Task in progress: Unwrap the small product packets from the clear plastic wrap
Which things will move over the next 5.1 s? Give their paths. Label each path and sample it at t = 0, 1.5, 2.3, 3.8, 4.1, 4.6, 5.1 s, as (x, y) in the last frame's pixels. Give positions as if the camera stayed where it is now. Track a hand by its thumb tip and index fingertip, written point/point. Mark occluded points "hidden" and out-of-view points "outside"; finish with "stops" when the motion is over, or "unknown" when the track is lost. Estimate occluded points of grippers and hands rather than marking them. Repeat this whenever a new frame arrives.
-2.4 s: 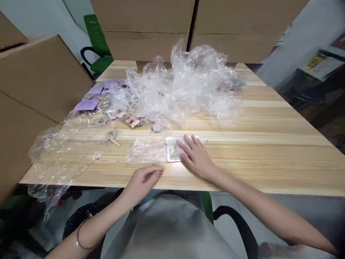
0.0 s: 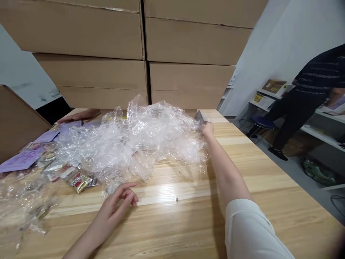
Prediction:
purple packet: hidden hidden hidden hidden hidden (36, 147) outside
left hand: (132, 195)/(137, 186) outside (60, 188)/(52, 189) (80, 156)/(82, 147) (82, 155)/(89, 147) (46, 149)/(51, 151) outside

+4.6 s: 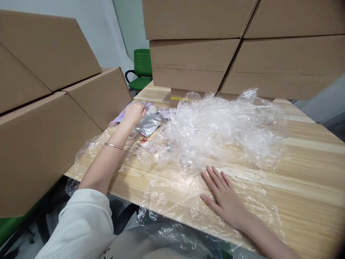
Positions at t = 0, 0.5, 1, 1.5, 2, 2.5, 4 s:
clear plastic wrap sheet: (208, 205) (206, 209) (209, 207) (205, 199) (201, 187) (208, 194) (196, 184)
purple packet: (139, 108) (209, 198) (207, 194) (207, 194) (207, 194) (210, 198) (194, 184)
left hand: (145, 110)/(145, 112) (202, 184)/(196, 193) (174, 192)/(179, 188) (157, 211)/(168, 198) (161, 179)/(156, 183) (196, 204)/(212, 188) (171, 189)/(181, 174)

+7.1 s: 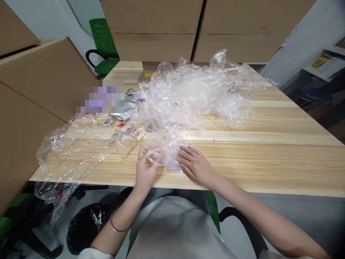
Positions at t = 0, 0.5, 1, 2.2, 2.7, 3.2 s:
clear plastic wrap sheet: (167, 155) (187, 153) (183, 159) hidden hidden hidden
purple packet: (177, 158) (182, 155) (182, 160) (247, 70) hidden hidden
left hand: (163, 154)/(163, 153) (195, 173)/(198, 164) (187, 174)/(193, 170) unknown
right hand: (180, 164)/(172, 158) (205, 145)/(200, 130) (187, 189)/(181, 157) (261, 69)/(257, 73) (243, 90)/(245, 84) (244, 85)/(241, 85)

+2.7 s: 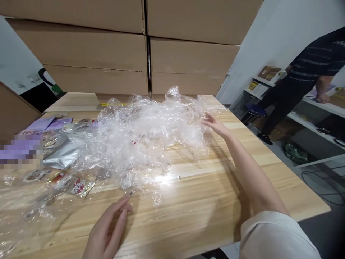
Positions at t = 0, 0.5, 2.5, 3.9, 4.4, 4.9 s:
large clear plastic wrap sheet: hidden (185, 130) hidden (147, 232) (166, 217) (156, 228)
left hand: (124, 214)/(126, 199) (128, 223)/(134, 213) unknown
right hand: (201, 120)/(203, 113) (199, 120)/(197, 118) unknown

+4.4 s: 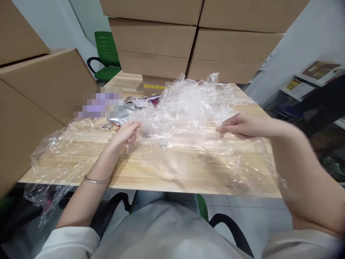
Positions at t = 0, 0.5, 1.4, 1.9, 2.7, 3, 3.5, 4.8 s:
large clear plastic wrap sheet: (199, 155) (186, 169) (192, 169) (192, 169) (191, 168) (193, 167) (194, 170) (203, 172)
green and silver foil pouch: hidden hidden hidden hidden hidden (133, 93) (136, 98) (197, 166)
green and silver foil pouch: hidden hidden hidden hidden hidden hidden (140, 95) (164, 147)
plain silver foil pouch: (121, 115) (121, 115) (125, 112) (127, 107) hidden hidden hidden (122, 109)
left hand: (142, 124)/(137, 129) (145, 128)/(147, 130) (128, 122)/(123, 115) (116, 113)/(126, 106) (135, 113)/(134, 108) (124, 100)/(125, 101) (122, 88)/(124, 93) (159, 142)/(156, 141)
right hand: (215, 130)/(224, 138) (186, 140)/(183, 135) (172, 152)/(169, 136) (171, 152)/(170, 136) (171, 152)/(170, 139) (171, 151)/(170, 139) (176, 143)/(173, 135) (203, 164)/(209, 166)

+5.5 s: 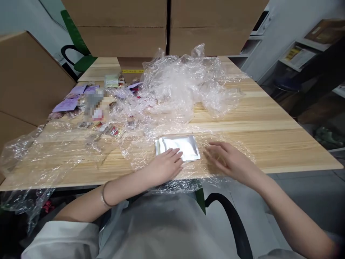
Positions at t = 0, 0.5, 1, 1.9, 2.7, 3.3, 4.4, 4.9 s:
large clear plastic wrap sheet: (186, 158) (181, 160) (175, 155) (173, 145) (175, 143) (172, 148) stops
green and silver foil pouch: (181, 147) (176, 147) (176, 147) (176, 147) (175, 141) (171, 147) stops
left hand: (181, 166)/(181, 161) (151, 198)/(149, 178) (150, 168)/(157, 164) (134, 140)/(137, 138) (156, 156)/(167, 144) (153, 155)/(159, 160) (142, 146)/(141, 145) (185, 163)/(184, 143)
right hand: (209, 160)/(205, 150) (206, 173)/(198, 174) (212, 149)/(210, 154) (210, 133)/(218, 144) (197, 154)/(183, 140) (199, 155)/(189, 154) (220, 138)/(229, 138) (204, 172)/(202, 162)

